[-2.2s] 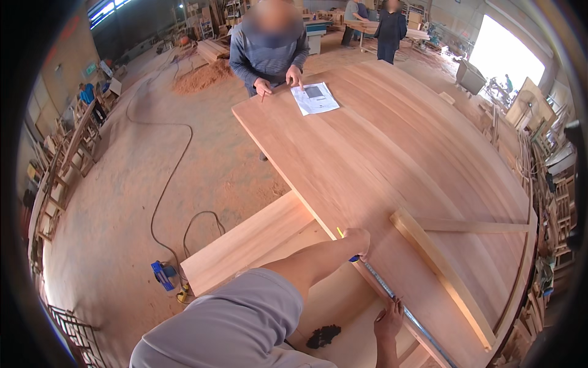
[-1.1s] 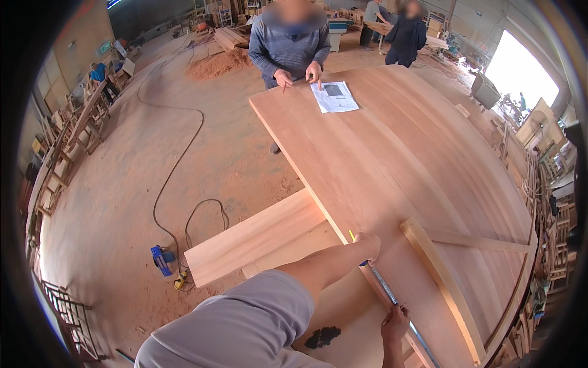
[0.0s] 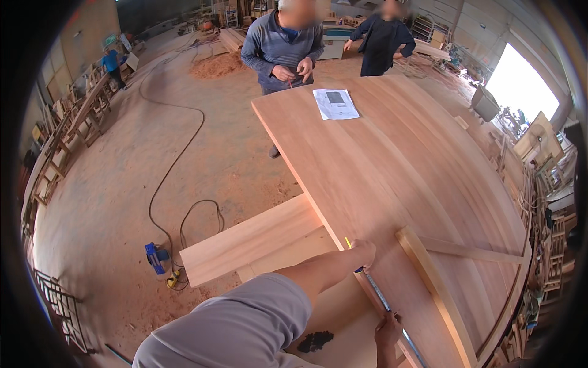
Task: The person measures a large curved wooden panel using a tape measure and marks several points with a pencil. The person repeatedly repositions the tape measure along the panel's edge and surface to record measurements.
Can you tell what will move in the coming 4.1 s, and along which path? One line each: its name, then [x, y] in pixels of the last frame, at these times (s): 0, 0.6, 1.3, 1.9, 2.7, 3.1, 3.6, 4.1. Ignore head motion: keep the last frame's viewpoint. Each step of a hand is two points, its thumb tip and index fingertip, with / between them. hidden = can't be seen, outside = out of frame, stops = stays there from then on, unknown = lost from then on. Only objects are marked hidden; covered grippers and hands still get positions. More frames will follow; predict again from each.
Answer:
blue and yellow tape measure: [359, 270] [356, 270] [347, 259] [326, 240] [402, 301] [408, 307] [370, 272] [401, 300]
left hand: [364, 272]/[362, 259] [363, 272]/[361, 259] [359, 267]/[357, 255] [341, 246]/[340, 241] [339, 242]/[337, 237] [346, 250]/[344, 246] [341, 253]/[337, 247] [334, 239]/[333, 233]
right hand: [386, 319]/[386, 314] [385, 320]/[385, 314] [374, 319]/[383, 312] outside outside outside outside outside

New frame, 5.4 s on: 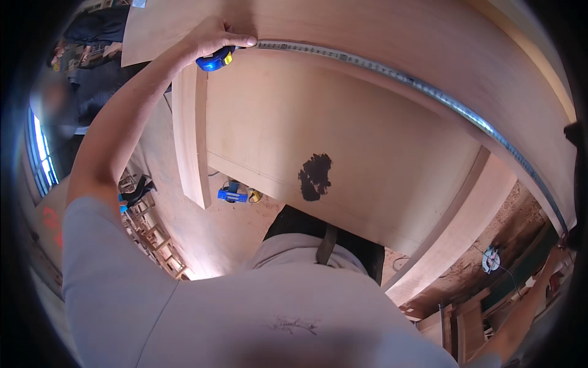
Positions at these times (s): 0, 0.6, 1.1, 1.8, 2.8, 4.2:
blue and yellow tape measure: [215, 61] [205, 69] [206, 69] [236, 54] [188, 58] [183, 62]
red pencil: hidden hidden [548, 247] [562, 237] hidden hidden
left hand: [256, 42]/[229, 45] [246, 49]/[221, 51] [234, 48]/[219, 49] [217, 52]/[205, 50] [220, 46]/[203, 49] [212, 48]/[207, 46]
right hand: [564, 236]/[569, 234] [562, 222]/[564, 209] [549, 228]/[555, 228] [558, 222]/[561, 220] [550, 233]/[553, 224] [551, 220]/[554, 214]

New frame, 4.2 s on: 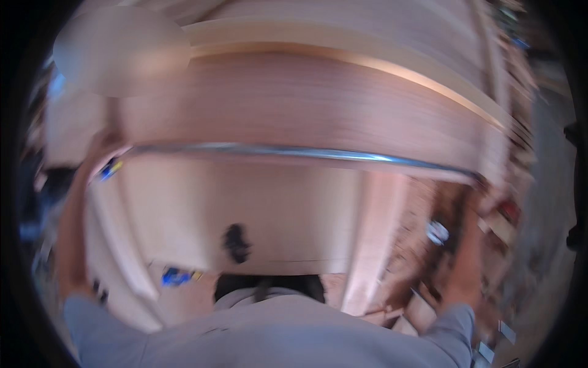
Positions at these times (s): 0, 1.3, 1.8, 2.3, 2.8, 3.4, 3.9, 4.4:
blue and yellow tape measure: [110, 168] [154, 168] [147, 167] [143, 172] [137, 171] [144, 164] [141, 172] [143, 174]
red pencil: hidden hidden hidden [485, 187] [410, 184] [385, 173] [373, 159] [402, 171]
left hand: [129, 144]/[124, 141] [168, 144]/[144, 156] [172, 142]/[162, 144] [155, 140]/[141, 147] [166, 141]/[159, 141] [173, 137]/[160, 141] [157, 139]/[143, 144] [155, 140]/[141, 146]
right hand: [477, 181]/[478, 175] [481, 177]/[483, 175] [478, 182]/[479, 179] [477, 180]/[479, 178] [397, 173]/[396, 162] [368, 177]/[362, 158] [362, 171]/[363, 159] [388, 180]/[391, 169]

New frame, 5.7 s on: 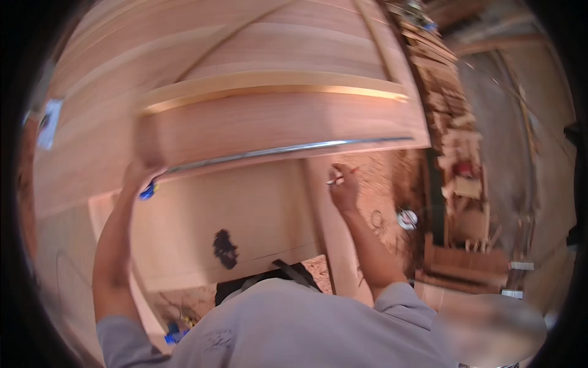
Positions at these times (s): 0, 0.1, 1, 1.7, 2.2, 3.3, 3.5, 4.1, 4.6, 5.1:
blue and yellow tape measure: [148, 190] [147, 189] [164, 180] [167, 182] [157, 183] [141, 192] [138, 194] [173, 177] [184, 171] [194, 168]
red pencil: [342, 177] [349, 180] [408, 156] [396, 153] [382, 151] [487, 199] [442, 163] [410, 162] [404, 159] [404, 160]
left hand: [166, 163]/[161, 167] [163, 165]/[159, 166] [148, 174]/[136, 179] [148, 176]/[142, 179] [160, 175]/[156, 172] [159, 171]/[150, 171] [154, 173]/[145, 176] [147, 176]/[136, 181] stops
right hand: [334, 171]/[336, 166] [344, 172]/[347, 168] [401, 148]/[404, 155] [409, 149]/[410, 156] [382, 141]/[381, 139] [505, 263]/[526, 244] [432, 174]/[433, 156] [401, 150]/[403, 158] stops

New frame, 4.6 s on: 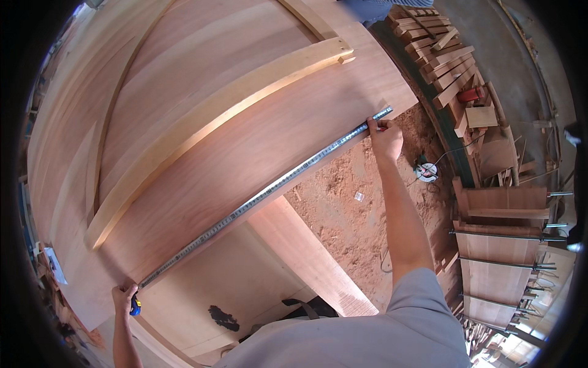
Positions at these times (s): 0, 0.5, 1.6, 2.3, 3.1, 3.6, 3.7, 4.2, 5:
blue and yellow tape measure: [135, 306] [137, 306] [145, 296] [132, 306] [130, 310] [139, 301] [142, 302] [142, 284] [139, 283]
red pencil: [380, 129] [381, 130] [380, 136] [376, 142] [377, 137] hidden hidden hidden [350, 250]
left hand: [134, 286]/[129, 293] [133, 287]/[129, 294] [129, 291]/[127, 296] [136, 292]/[133, 293] [140, 288]/[136, 286] [144, 281]/[141, 277] [143, 282]/[139, 280] [144, 272]/[138, 266] [141, 267]/[135, 268]
right hand: [368, 119]/[376, 127] [369, 119]/[375, 127] [369, 121]/[372, 129] [368, 126]/[371, 134] [369, 124]/[371, 130] [376, 111]/[377, 117] [367, 107]/[369, 115] [359, 209]/[360, 210] [345, 248]/[351, 244]

